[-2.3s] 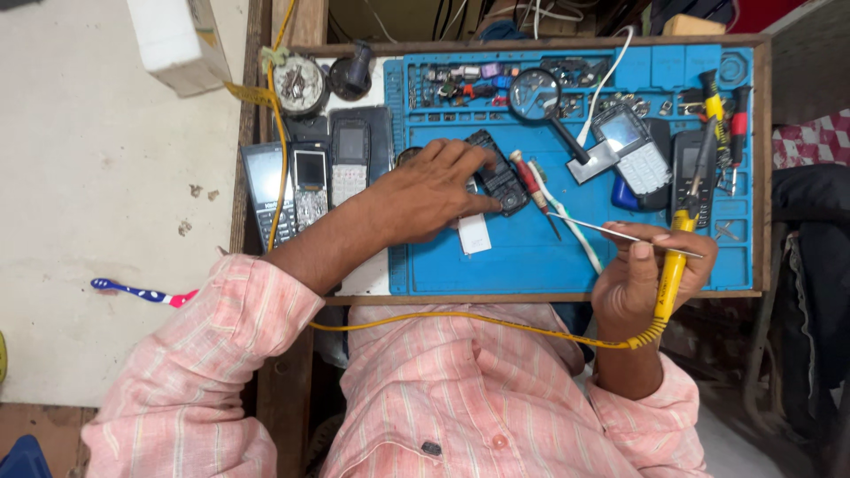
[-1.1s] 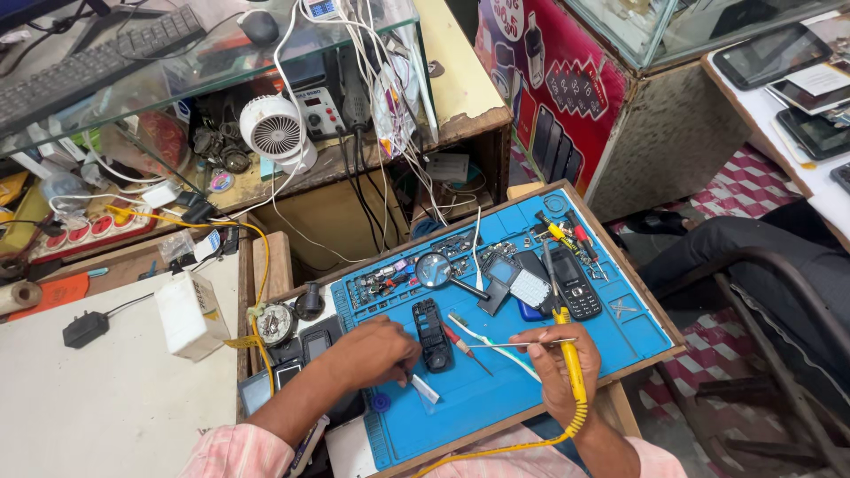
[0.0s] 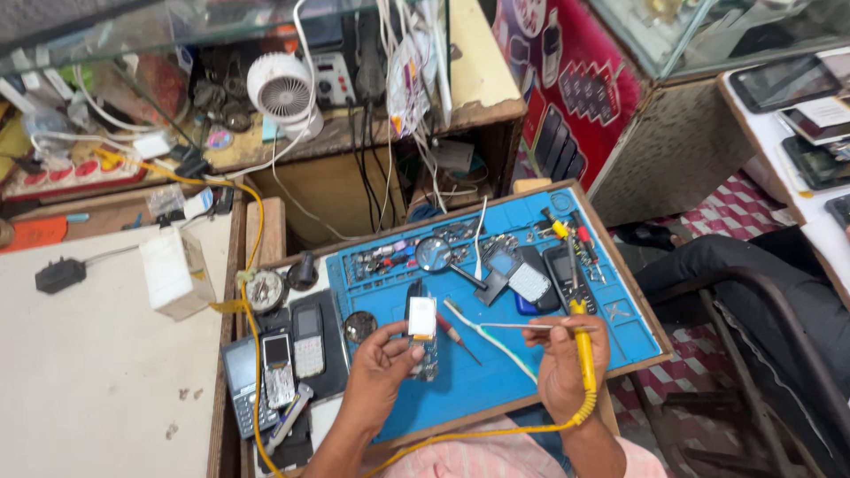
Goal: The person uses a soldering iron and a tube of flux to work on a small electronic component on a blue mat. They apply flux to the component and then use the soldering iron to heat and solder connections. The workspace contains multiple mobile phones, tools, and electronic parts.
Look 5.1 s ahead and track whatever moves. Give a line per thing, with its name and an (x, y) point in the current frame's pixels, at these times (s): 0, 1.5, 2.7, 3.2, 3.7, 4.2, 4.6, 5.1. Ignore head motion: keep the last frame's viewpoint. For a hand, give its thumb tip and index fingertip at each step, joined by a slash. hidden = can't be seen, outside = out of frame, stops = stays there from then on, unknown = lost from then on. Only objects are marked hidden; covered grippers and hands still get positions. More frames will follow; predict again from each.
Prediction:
yellow soldering iron: (582, 329) (549, 330) (541, 328) (542, 328) (544, 328) (552, 334) (580, 332) (580, 334)
metal tweezers: (537, 327) (520, 347) (511, 347) (512, 348) (513, 347) (519, 351) (545, 344) (535, 345)
phone circuit board with white display: (421, 335) (434, 334) (449, 342) (446, 338) (446, 337) (443, 335) (435, 332) (397, 319)
left hand: (421, 352)/(417, 327) (431, 367)/(420, 333) (435, 370)/(431, 341) (435, 370)/(428, 336) (435, 368)/(429, 335) (434, 368)/(426, 334) (429, 365)/(421, 330) (397, 348)/(384, 315)
right hand: (562, 331)/(567, 322) (529, 337)/(544, 324) (516, 339)/(532, 326) (518, 337)/(532, 325) (517, 336)/(534, 326) (522, 343)/(540, 332) (552, 342)/(574, 332) (549, 353)/(556, 339)

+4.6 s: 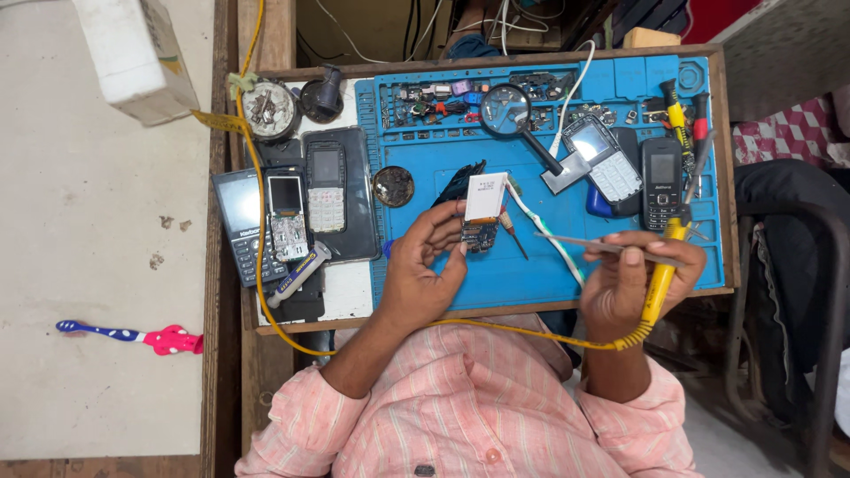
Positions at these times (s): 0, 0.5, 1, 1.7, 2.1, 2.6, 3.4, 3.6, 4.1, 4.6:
yellow soldering iron: (669, 248) (658, 247) (711, 241) (647, 235) (650, 241) (623, 263) (559, 258) stops
metal tweezers: (606, 247) (584, 242) (580, 251) (580, 251) (580, 251) (580, 251) hidden hidden hidden hidden
phone circuit board with white display: (482, 210) (438, 183) (449, 189) (450, 178) (447, 172) (459, 180) (463, 184) (462, 184) (469, 187) (473, 190)
left hand: (466, 247)/(465, 203) (431, 221)/(419, 175) (442, 224)/(427, 184) (451, 216)/(433, 180) (450, 209)/(432, 184) (452, 209)/(442, 188) (455, 213)/(446, 193) (455, 214)/(447, 193) (458, 214)/(449, 196) (459, 216)/(453, 197)
right hand: (628, 252)/(658, 245) (610, 259)/(620, 244) (684, 277)/(736, 231) (669, 226)/(646, 229) (689, 251)/(660, 237) (596, 277)/(620, 245) (541, 255)/(546, 238) (537, 253)/(542, 237) stops

